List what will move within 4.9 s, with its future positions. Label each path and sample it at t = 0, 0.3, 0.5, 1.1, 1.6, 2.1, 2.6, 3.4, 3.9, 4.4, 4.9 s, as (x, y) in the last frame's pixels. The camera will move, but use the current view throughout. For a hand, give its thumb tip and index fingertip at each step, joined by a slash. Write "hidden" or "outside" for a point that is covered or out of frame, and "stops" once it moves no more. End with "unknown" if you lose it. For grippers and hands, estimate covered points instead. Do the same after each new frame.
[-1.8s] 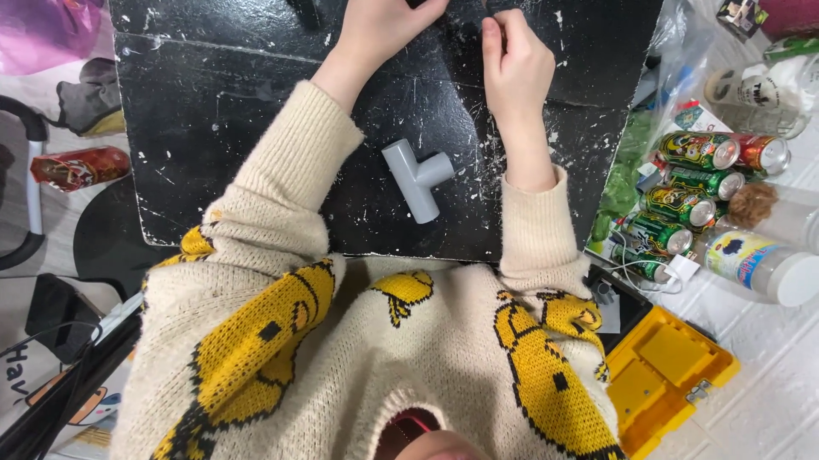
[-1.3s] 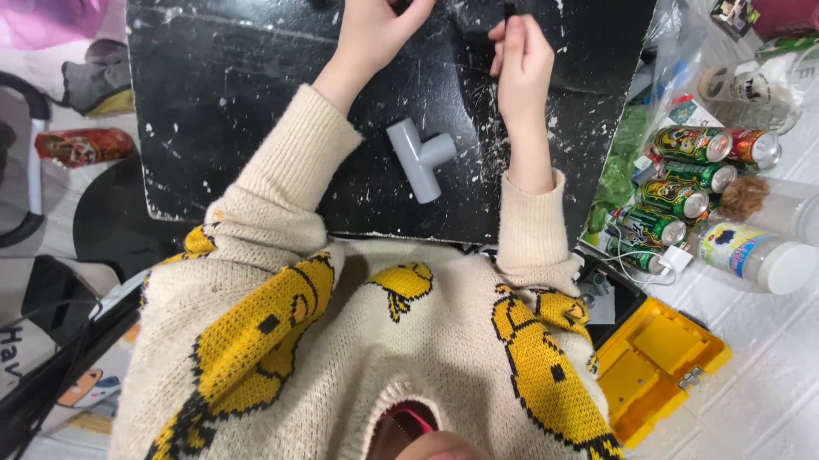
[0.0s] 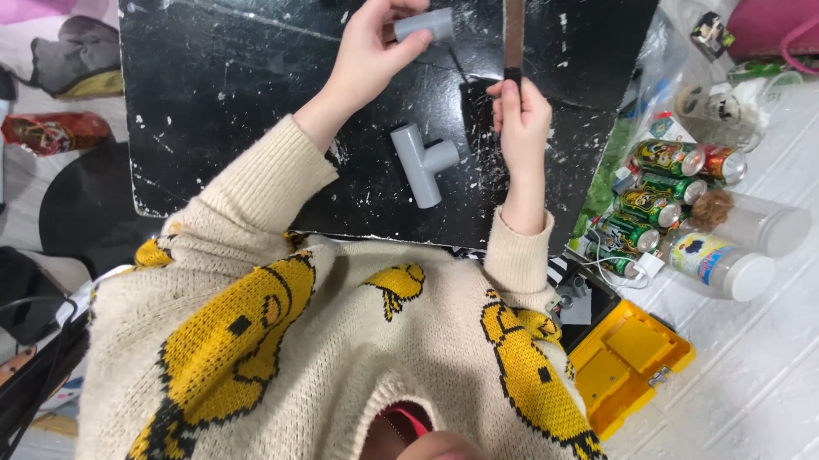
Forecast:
short gray PVC pipe piece: (424, 26) (428, 37) (426, 44) (430, 59) (427, 49) (436, 59) (441, 65) (446, 61) (428, 47) stops
long rusty saw blade with black handle: (513, 28) (514, 36) (516, 41) (503, 54) (483, 55) (435, 56) (454, 57) (462, 56) stops
left hand: (427, 36)/(424, 9) (431, 50)/(430, 21) (430, 62)/(428, 25) (429, 61)/(429, 39) (435, 68)/(421, 37) (442, 77)/(417, 59) (448, 85)/(432, 57) (449, 72)/(428, 63) (429, 38)/(408, 44) (435, 39)/(425, 25) (434, 36)/(429, 24)
right hand: (509, 83)/(490, 95) (510, 86)/(491, 95) (507, 90)/(492, 96) (485, 108)/(466, 112) (482, 110)/(476, 105) (468, 109)/(472, 109) (482, 105)/(468, 112) (483, 98)/(474, 112) (484, 95)/(474, 113) (486, 93)/(477, 109) (483, 94)/(479, 107)

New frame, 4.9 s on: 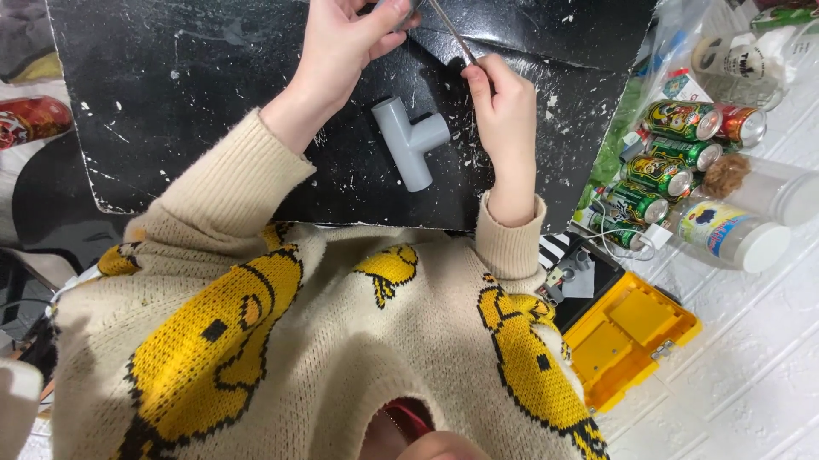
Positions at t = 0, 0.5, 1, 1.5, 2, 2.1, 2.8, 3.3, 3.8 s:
short gray PVC pipe piece: (403, 11) (398, 8) outside outside outside outside outside (416, 4) outside
long rusty saw blade with black handle: (442, 14) (430, 8) outside outside outside outside outside outside outside
left hand: outside outside (407, 0)/outside (408, 4)/outside (413, 10)/outside (411, 11)/outside (411, 6)/outside (413, 15)/outside (412, 6)/outside

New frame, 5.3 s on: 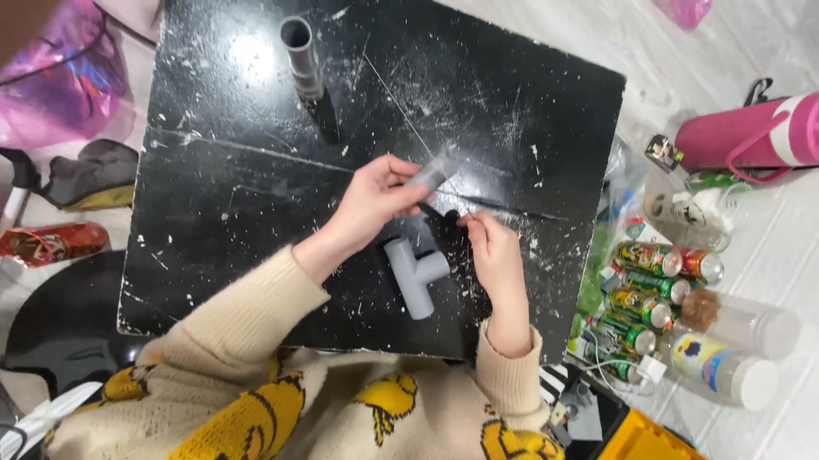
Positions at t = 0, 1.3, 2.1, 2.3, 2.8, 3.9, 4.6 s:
short gray PVC pipe piece: (433, 174) (434, 183) (443, 192) (441, 189) (434, 177) stops
left hand: (427, 189)/(421, 168) (430, 190)/(433, 166) (436, 203)/(438, 182) (432, 195)/(437, 176) (428, 188)/(429, 165) (428, 189)/(431, 170) (428, 188)/(429, 162)

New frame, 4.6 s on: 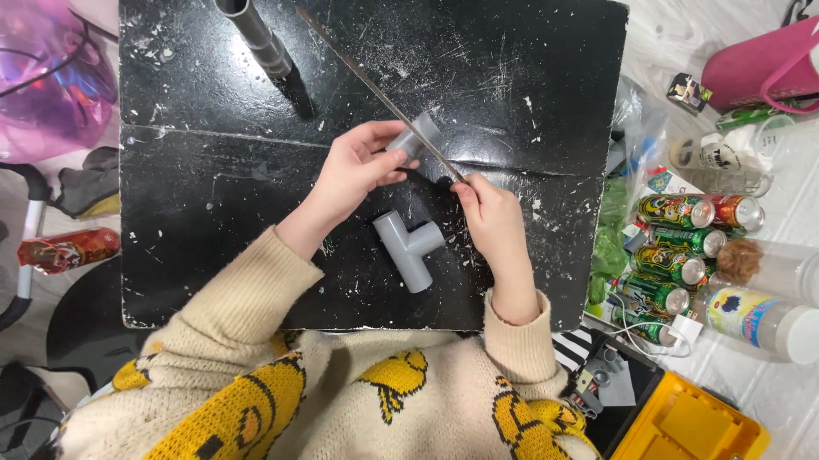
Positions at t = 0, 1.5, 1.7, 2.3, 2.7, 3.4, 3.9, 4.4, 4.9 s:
short gray PVC pipe piece: (412, 139) (410, 106) stops
long rusty saw blade with black handle: (394, 109) (413, 72) stops
left hand: (404, 155)/(405, 127) (410, 122)/(411, 99) (407, 119)/(412, 99) (405, 117)/(410, 94) stops
right hand: (458, 182)/(455, 192) (451, 147)/(451, 143) (452, 146)/(452, 142) (446, 144)/(448, 133) (448, 144)/(449, 136) (442, 144)/(446, 133) (441, 142)/(445, 126) (447, 148)/(447, 136) (447, 147)/(448, 135)

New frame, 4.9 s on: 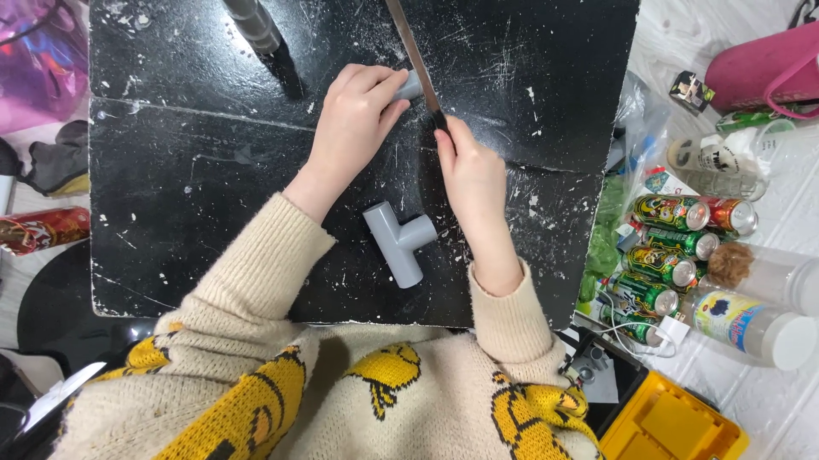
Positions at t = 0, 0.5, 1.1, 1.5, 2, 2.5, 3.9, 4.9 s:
short gray PVC pipe piece: (406, 86) (406, 85) (406, 88) (404, 85) (403, 84) (397, 78) stops
left hand: (401, 99)/(403, 73) (403, 98)/(401, 72) (403, 101)/(405, 75) (401, 96)/(399, 71) (400, 98)/(405, 77) (395, 93)/(396, 71) (391, 89)/(390, 67) (393, 85)/(387, 61)
right hand: (440, 136)/(442, 122) (437, 134)/(439, 119) (439, 137)/(440, 123) (435, 137)/(438, 120) (438, 141)/(444, 111) (438, 138)/(436, 105) stops

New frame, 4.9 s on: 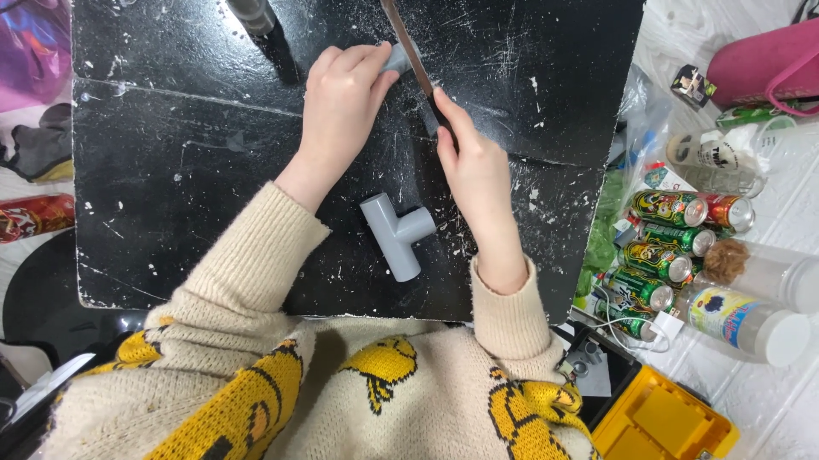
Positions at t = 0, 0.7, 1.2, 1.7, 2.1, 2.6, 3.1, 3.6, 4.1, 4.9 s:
short gray PVC pipe piece: (393, 61) (392, 61) (397, 64) (397, 67) (404, 75) (401, 74) (396, 66) (404, 80) (393, 65) (404, 75)
long rusty saw blade with black handle: (404, 40) (406, 44) (409, 48) (411, 49) (424, 34) (412, 39) (411, 49) (407, 31) (419, 60) (434, 29)
left hand: (393, 73)/(387, 48) (393, 74)/(388, 49) (397, 78)/(389, 51) (397, 79)/(392, 53) (400, 94)/(403, 66) (401, 89)/(401, 63) (400, 81)/(391, 53) (402, 95)/(408, 71) (397, 75)/(388, 50) (398, 96)/(399, 77)
right hand: (445, 133)/(437, 95) (442, 135)/(437, 98) (443, 140)/(440, 104) (450, 150)/(448, 111) (445, 130)/(450, 90) (442, 135)/(442, 98) (450, 145)/(447, 114) (440, 124)/(438, 91) (475, 153)/(469, 117) (460, 124)/(462, 90)

